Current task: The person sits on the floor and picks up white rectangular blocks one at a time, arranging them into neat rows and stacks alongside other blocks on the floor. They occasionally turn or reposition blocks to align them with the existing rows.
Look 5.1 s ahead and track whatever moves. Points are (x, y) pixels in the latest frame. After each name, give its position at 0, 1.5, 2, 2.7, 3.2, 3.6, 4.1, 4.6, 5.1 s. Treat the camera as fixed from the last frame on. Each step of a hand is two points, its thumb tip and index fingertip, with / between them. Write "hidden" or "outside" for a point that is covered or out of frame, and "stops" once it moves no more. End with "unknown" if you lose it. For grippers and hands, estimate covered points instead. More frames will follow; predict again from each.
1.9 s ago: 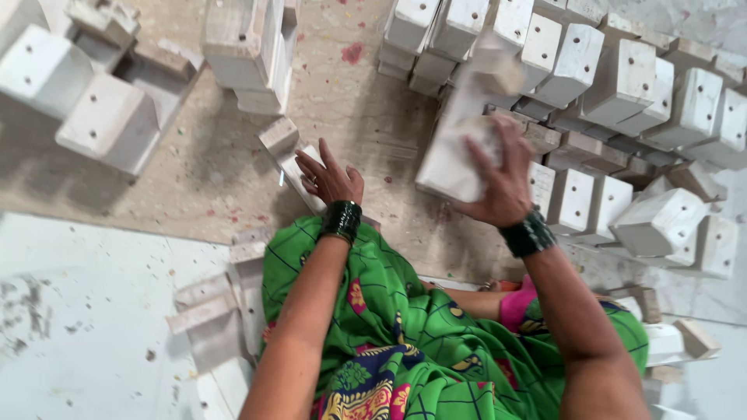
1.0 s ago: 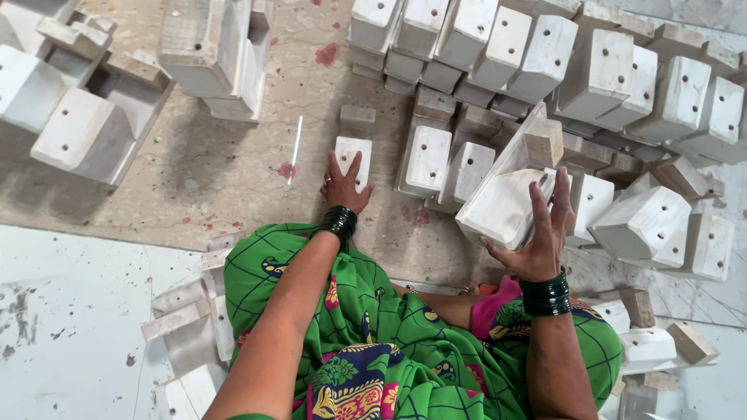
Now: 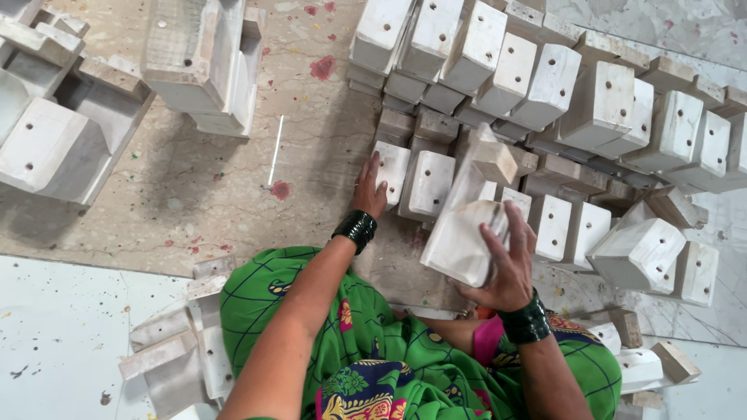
large white wooden block with two holes: (470, 212) (390, 158) stops
large white wooden block with cracked face: (169, 383) (169, 383) (169, 383) (169, 383) (169, 383) (169, 383) (178, 382) (173, 327) (161, 260)
left hand: (390, 176)/(379, 142) (362, 170)/(361, 167) (367, 187)/(348, 156) (378, 204)/(351, 162) (393, 231)/(369, 195) (413, 317)/(432, 296) (226, 398)/(169, 383) (214, 326)/(163, 309) (223, 266)/(179, 230)
right hand: (451, 280)/(480, 223) (393, 243)/(392, 196) (668, 395)/(698, 392) (569, 411)/(621, 415) (631, 293)/(673, 278) (626, 297)/(634, 287) (615, 282)/(622, 272) stops

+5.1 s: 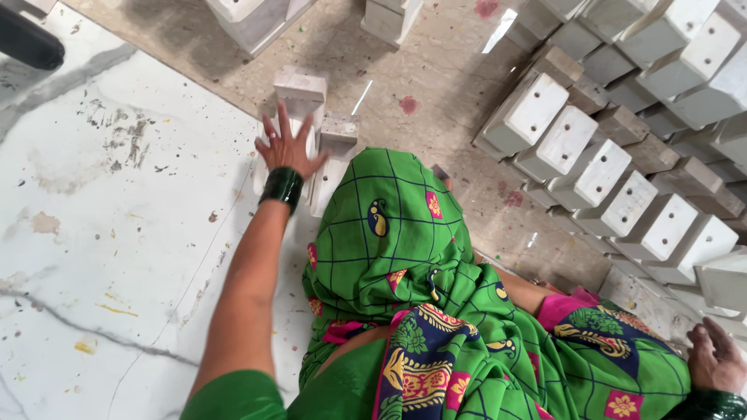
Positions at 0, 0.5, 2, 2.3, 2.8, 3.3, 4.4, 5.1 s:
small whitish wooden block with two holes: (331, 169) (333, 143) (395, 105) (404, 100) (444, 111) (491, 96) stops
left hand: (328, 161)/(307, 115) (325, 195)/(319, 160) (365, 146)/(341, 116) (387, 157)/(378, 118) (404, 161)/(429, 127) (458, 143)/(468, 95) (419, 143)/(420, 120) (428, 137)/(427, 119)
right hand: (700, 321)/(707, 315) (704, 321)/(711, 314) (684, 340)/(687, 329) (680, 345)/(683, 333) (678, 346)/(679, 336) (670, 341)/(667, 331) (618, 419)/outside outside

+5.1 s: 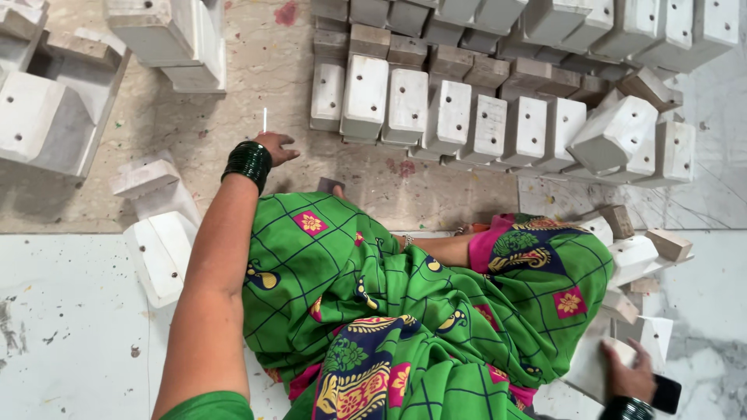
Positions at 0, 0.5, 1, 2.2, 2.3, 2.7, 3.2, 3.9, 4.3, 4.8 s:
small whitish wooden block with two holes: (328, 89) (328, 89) hidden (325, 88) (326, 88) (317, 74) hidden hidden hidden hidden
large white wooden block with chipped hole: (605, 348) (662, 235) (334, 117) (290, 117) (292, 118) (298, 120) (321, 113) (321, 87) (335, 83) (338, 87)
left hand: (305, 153)/(297, 136) (333, 130)/(333, 114) (326, 129)/(328, 119) (254, 125)/(273, 112) (256, 127)/(274, 115) (262, 117)/(278, 113) (309, 104)/(302, 103) (340, 108)/(291, 88) (355, 105)/(312, 70) (362, 121)/(317, 83)
right hand: (600, 337)/(632, 335) (691, 243)/(697, 230) (350, 139)/(370, 94) (292, 121)/(290, 83) (288, 125)/(290, 86) (298, 111)/(300, 80) (335, 140)/(336, 122) (344, 188)/(350, 143) (363, 225)/(357, 194) (358, 234)/(350, 213)

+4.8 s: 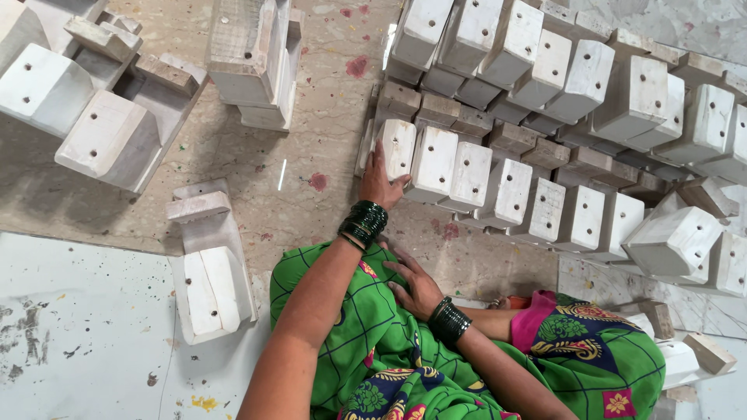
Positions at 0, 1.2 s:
left hand: (412, 175)/(375, 133) (374, 153)/(355, 139)
right hand: (391, 286)/(386, 263) (661, 377)/(708, 399)

